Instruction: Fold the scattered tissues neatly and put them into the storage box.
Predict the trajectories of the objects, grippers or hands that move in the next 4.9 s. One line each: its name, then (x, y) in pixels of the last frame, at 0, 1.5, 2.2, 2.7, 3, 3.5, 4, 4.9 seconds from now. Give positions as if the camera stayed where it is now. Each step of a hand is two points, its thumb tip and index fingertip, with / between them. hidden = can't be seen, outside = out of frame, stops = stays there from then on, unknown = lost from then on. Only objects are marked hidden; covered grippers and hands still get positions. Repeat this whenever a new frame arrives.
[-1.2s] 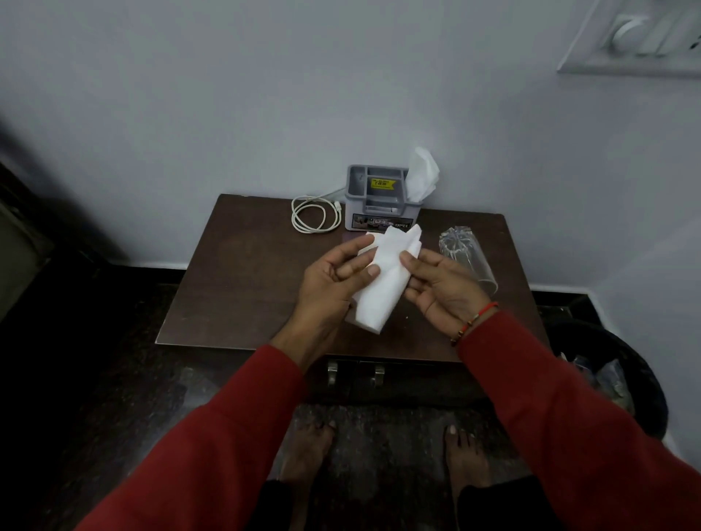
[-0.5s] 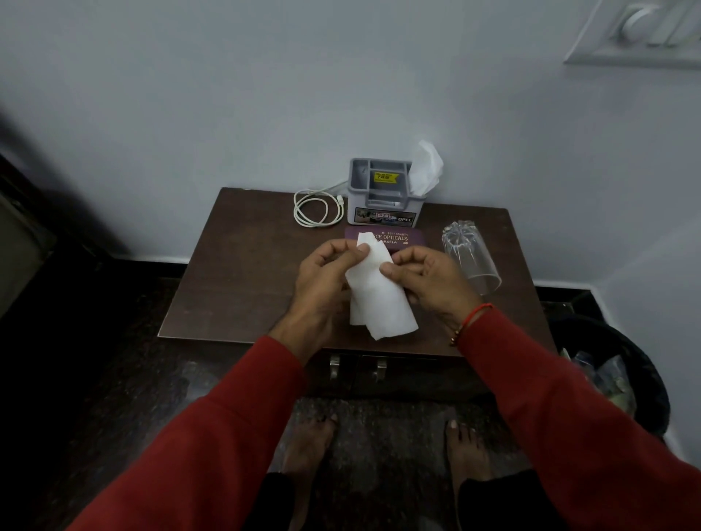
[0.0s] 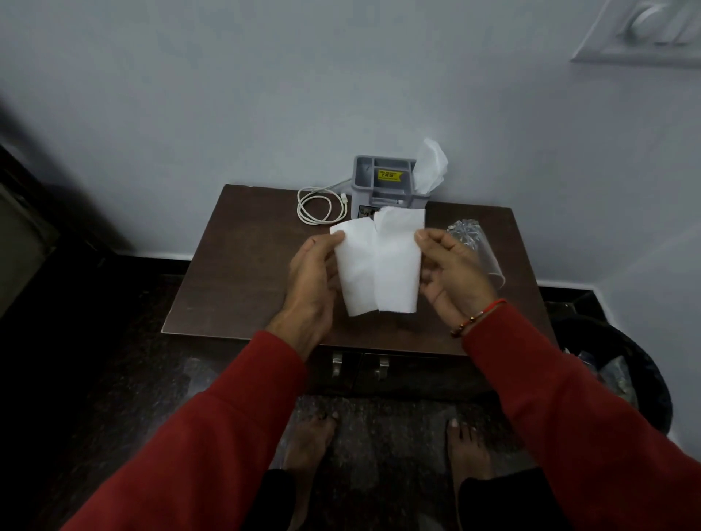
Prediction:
folded white tissue: (399, 261) (396, 240) (407, 140) (397, 149) stops
folded white tissue: (355, 267) (372, 298) (366, 290) (367, 290) (369, 289) (363, 238) (389, 149) (368, 164)
left hand: (342, 238)/(349, 240) (356, 240)/(358, 247) (357, 241)/(363, 246) (366, 244)/(371, 249) (368, 245)/(373, 247) (340, 235)/(318, 207) (332, 237)/(320, 228) (332, 235)/(322, 227)
right hand: (413, 240)/(410, 237) (427, 230)/(425, 216) (434, 110)/(417, 112) (409, 126)/(393, 119) (409, 121)/(404, 113) (388, 245)/(377, 231) (417, 138)/(412, 133) (381, 138)/(380, 123)

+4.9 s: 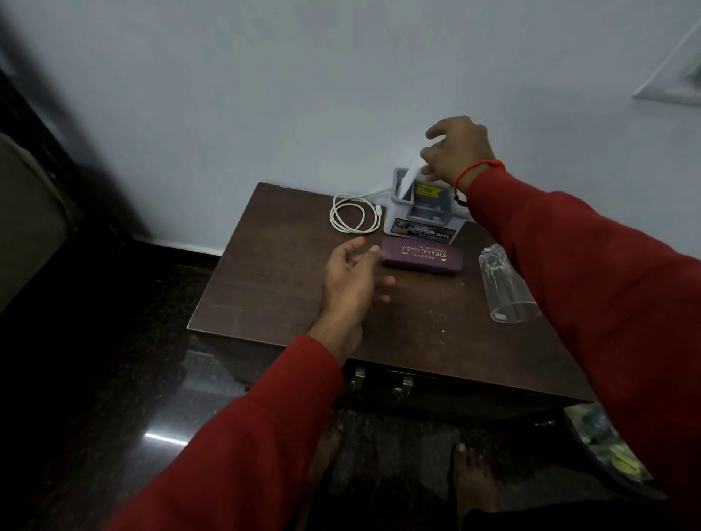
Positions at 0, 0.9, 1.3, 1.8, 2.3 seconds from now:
clear drinking glass: (507, 285) (507, 285) (539, 282) (534, 224) (529, 220)
left hand: (375, 247)/(362, 237) (411, 264)/(410, 250) (414, 271)/(416, 256) (411, 265)/(412, 250) (410, 256)/(409, 243)
right hand: (428, 154)/(428, 138) (497, 281)/(554, 269) (486, 296)/(535, 264) (496, 216)/(541, 190) (490, 218)/(546, 189)

